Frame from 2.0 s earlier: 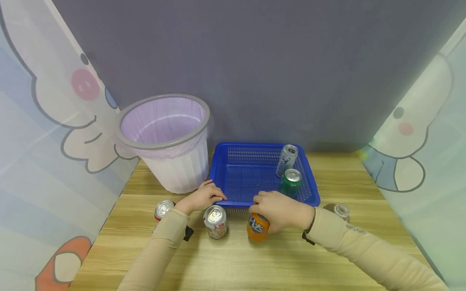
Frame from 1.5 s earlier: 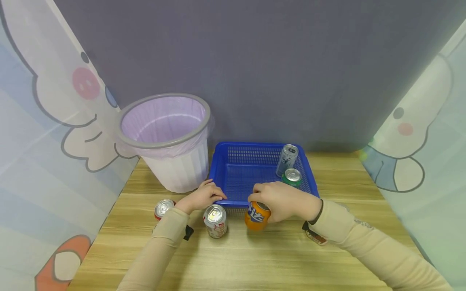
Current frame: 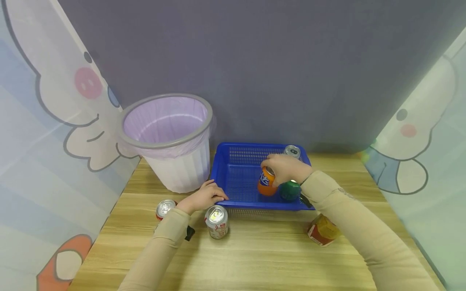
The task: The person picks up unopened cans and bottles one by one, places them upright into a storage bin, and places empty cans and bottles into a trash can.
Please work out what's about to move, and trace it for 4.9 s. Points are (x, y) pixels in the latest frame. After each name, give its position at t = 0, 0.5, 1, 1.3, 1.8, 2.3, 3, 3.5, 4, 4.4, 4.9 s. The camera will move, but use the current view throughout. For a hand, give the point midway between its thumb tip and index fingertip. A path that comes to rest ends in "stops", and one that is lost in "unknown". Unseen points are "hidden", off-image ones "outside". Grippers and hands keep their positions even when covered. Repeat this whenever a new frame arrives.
orange Fanta can: (268, 181) (270, 171) (268, 169) (267, 168) (269, 174) (267, 169) (266, 168) stops
right hand: (268, 180) (270, 168) (269, 167) (267, 167) (270, 173) (268, 167) (266, 162) (265, 161) (262, 160) stops

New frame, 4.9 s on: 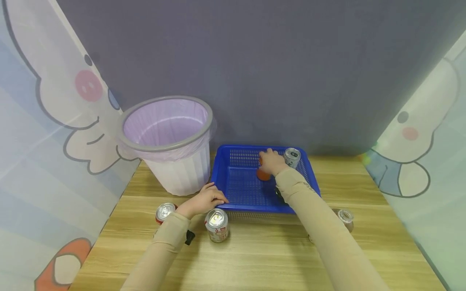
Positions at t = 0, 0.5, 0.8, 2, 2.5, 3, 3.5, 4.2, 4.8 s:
left hand: (224, 207) (224, 207) (224, 207) (223, 207) (224, 205) (224, 204) (226, 217) (223, 226) (221, 229)
right hand: (260, 162) (255, 183) (256, 207) (273, 214) stops

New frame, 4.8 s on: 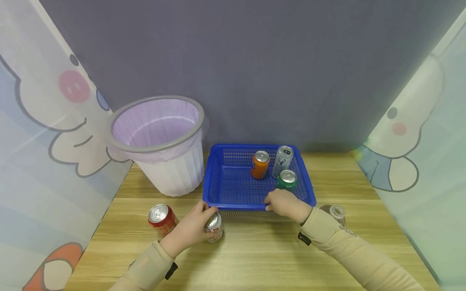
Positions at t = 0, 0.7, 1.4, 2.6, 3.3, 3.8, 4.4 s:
silver Diet Coke can: (213, 226) (214, 226) (215, 228) (228, 203) (240, 188) (246, 187) (247, 187)
left hand: (215, 229) (215, 229) (215, 230) (227, 202) (240, 186) (248, 185) (251, 186)

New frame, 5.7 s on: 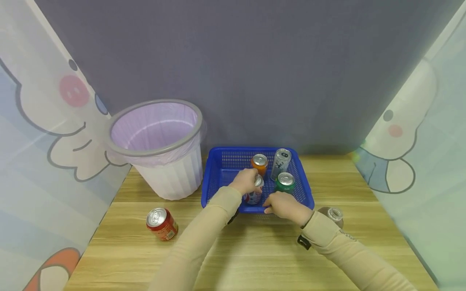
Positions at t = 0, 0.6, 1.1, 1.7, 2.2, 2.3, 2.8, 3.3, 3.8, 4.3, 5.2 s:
left hand: (261, 188) (264, 187) (265, 186) (264, 178) (254, 176) (250, 178) (231, 191) (200, 200) (180, 204) (170, 209) (163, 217)

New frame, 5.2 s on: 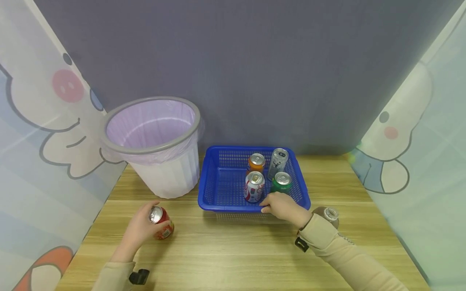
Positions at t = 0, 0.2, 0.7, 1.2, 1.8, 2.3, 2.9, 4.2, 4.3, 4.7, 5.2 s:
red cola can: (162, 223) (161, 223) (162, 223) (161, 223) (167, 218) (172, 212) (184, 200) (213, 184) (214, 184) (217, 177) (222, 170)
left hand: (159, 216) (158, 218) (157, 220) (157, 221) (161, 215) (168, 208) (182, 195) (212, 179) (214, 178) (218, 172) (224, 164)

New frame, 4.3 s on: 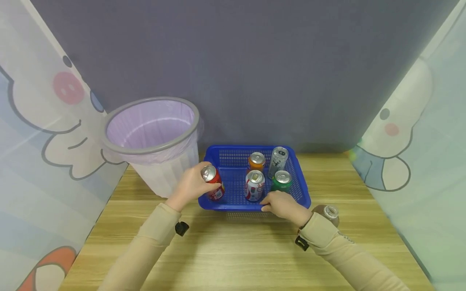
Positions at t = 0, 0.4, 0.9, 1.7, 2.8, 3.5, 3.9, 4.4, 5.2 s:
red cola can: (213, 183) (216, 176) (221, 169) (227, 163) (228, 167) stops
left hand: (214, 177) (218, 171) (224, 163) (230, 157) (231, 160) (230, 159) (231, 152) (221, 147) (168, 144)

